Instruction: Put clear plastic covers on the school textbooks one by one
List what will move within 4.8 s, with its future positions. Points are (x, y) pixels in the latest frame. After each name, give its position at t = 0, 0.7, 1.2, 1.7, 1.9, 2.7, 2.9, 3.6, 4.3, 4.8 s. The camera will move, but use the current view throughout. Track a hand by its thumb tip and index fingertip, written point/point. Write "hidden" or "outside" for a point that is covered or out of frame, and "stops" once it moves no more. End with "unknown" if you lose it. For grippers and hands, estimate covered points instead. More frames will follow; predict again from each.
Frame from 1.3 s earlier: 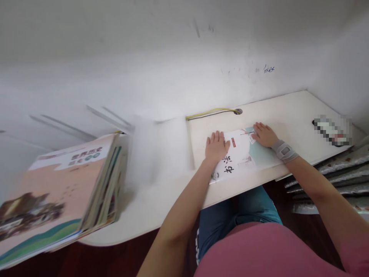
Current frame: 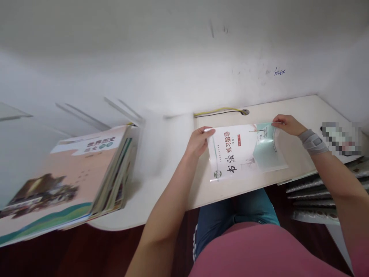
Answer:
white and teal calligraphy book in clear cover: (247, 149) (248, 152) (250, 150) (250, 153) (251, 153) (252, 151) (245, 151) (246, 152) (249, 150) (282, 111)
left hand: (217, 132)/(213, 130) (225, 133)/(226, 129) (253, 129)/(252, 131) (253, 128)/(251, 132) (251, 128)/(247, 130) (245, 138)/(239, 130) (239, 138)/(237, 129) (216, 132)/(211, 132) (217, 161)/(216, 157) (259, 125)/(258, 119)
right hand: (272, 124)/(273, 125) (262, 121)/(270, 126) (264, 123)/(268, 125) (259, 125)/(264, 128) (257, 126)/(260, 129) (251, 130)/(250, 127) (238, 140)/(235, 132) (261, 135)/(260, 126) (262, 133)/(263, 124) (273, 164)/(270, 153)

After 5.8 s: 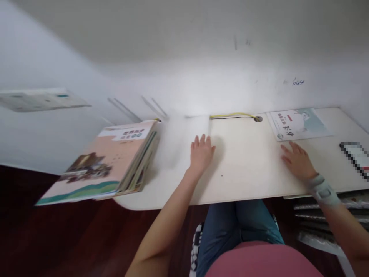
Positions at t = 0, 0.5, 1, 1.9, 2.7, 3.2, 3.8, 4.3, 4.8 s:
peach world history workbook: (103, 159) (103, 159) (103, 159) (103, 159) (92, 167) (90, 150) (93, 141) (233, 149) (220, 155)
clear plastic book cover: (184, 142) (183, 144) (217, 132) (246, 157) (243, 158) stops
left hand: (214, 148)/(212, 140) (191, 160)/(193, 163) (203, 146)/(204, 138) (172, 176)/(165, 166) (131, 163)/(134, 161) (95, 161)/(100, 153) (34, 176)/(17, 142) (213, 157)/(213, 147) (197, 161)/(196, 151)
right hand: (282, 157)/(281, 147) (280, 144)/(280, 137) (248, 147)/(254, 131) (283, 183)/(283, 170) unknown

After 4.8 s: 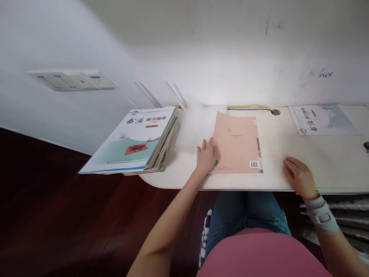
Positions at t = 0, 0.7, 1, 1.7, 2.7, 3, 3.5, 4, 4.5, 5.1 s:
peach world history workbook: (236, 144) (236, 145) (235, 144) (236, 144) (234, 144) (241, 144) (242, 147) (245, 146) (243, 145) (243, 144)
clear plastic book cover: (259, 146) (259, 146) (259, 146) (259, 146) (259, 146) (267, 144) (273, 146) stops
left hand: (214, 148)/(213, 139) (195, 149)/(195, 137) (241, 160)/(231, 147) (219, 158)/(209, 150) (257, 152)/(258, 134) (270, 164)/(279, 155) (275, 167)/(282, 161) (282, 176)/(285, 168) (277, 147)/(271, 131) (277, 150)/(273, 134)
right hand: (284, 168)/(283, 162) (284, 168)/(283, 161) (285, 169)/(283, 162) (235, 174)/(234, 165) (264, 161)/(260, 155) (284, 162)/(287, 151) (293, 161)/(291, 148) (289, 161)/(288, 150) (284, 162)/(283, 155) (284, 163)/(284, 154)

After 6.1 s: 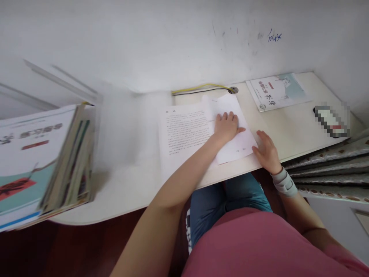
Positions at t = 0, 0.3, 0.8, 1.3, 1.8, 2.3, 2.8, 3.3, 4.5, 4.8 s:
left hand: (244, 128)/(236, 116) (251, 150)/(244, 132) (252, 151)/(244, 131) (253, 147)/(243, 129) (249, 149)/(241, 130) (250, 150)/(243, 131) (252, 151)/(243, 129) (246, 149)/(236, 129) (247, 147)/(240, 126) (246, 145)/(240, 127)

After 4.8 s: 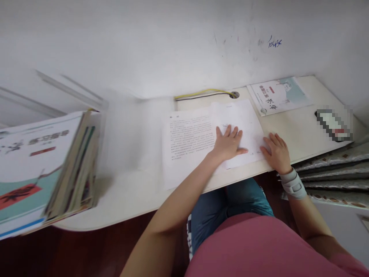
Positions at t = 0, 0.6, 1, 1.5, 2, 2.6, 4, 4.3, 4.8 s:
peach world history workbook: (213, 142) (214, 141) (214, 141) (216, 142) (216, 141) (218, 140) stops
left hand: (247, 149)/(242, 132) (249, 151)/(245, 133) (250, 150)/(246, 133) (252, 151)/(247, 133) (244, 142)/(234, 124) (247, 144)/(236, 126) (181, 148)/(172, 137) (179, 148)/(168, 138) (177, 148)/(168, 139)
right hand: (263, 147)/(264, 139) (262, 147)/(264, 139) (261, 148)/(263, 139) (261, 148)/(263, 139) (264, 143)/(266, 132) (264, 139)/(265, 128) (235, 154)/(234, 142) (235, 154)/(234, 141) (237, 153)/(237, 140)

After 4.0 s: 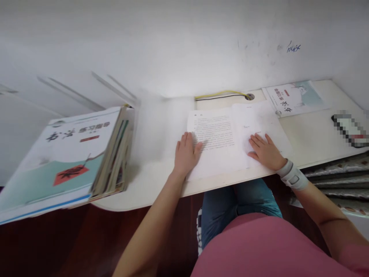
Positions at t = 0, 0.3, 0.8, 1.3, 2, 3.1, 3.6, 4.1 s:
peach world history workbook: (235, 140) (234, 141) (234, 141) (237, 138) (235, 136) (257, 139) stops
clear plastic book cover: (264, 134) (263, 134) (262, 133) (265, 133) (266, 135) (271, 137) (273, 137) (268, 137)
left hand: (200, 143)/(191, 133) (198, 143)/(188, 134) (196, 143)/(187, 134) (193, 143)/(188, 145) (204, 117)/(205, 121) (238, 149)/(234, 140) (239, 150)/(236, 140) (216, 152)/(212, 138)
right hand: (249, 152)/(248, 141) (249, 152)/(248, 140) (251, 152)/(250, 139) (236, 160)/(235, 149) (233, 156)/(231, 142) (282, 130)/(281, 123) (282, 125)/(275, 122) (231, 148)/(228, 133)

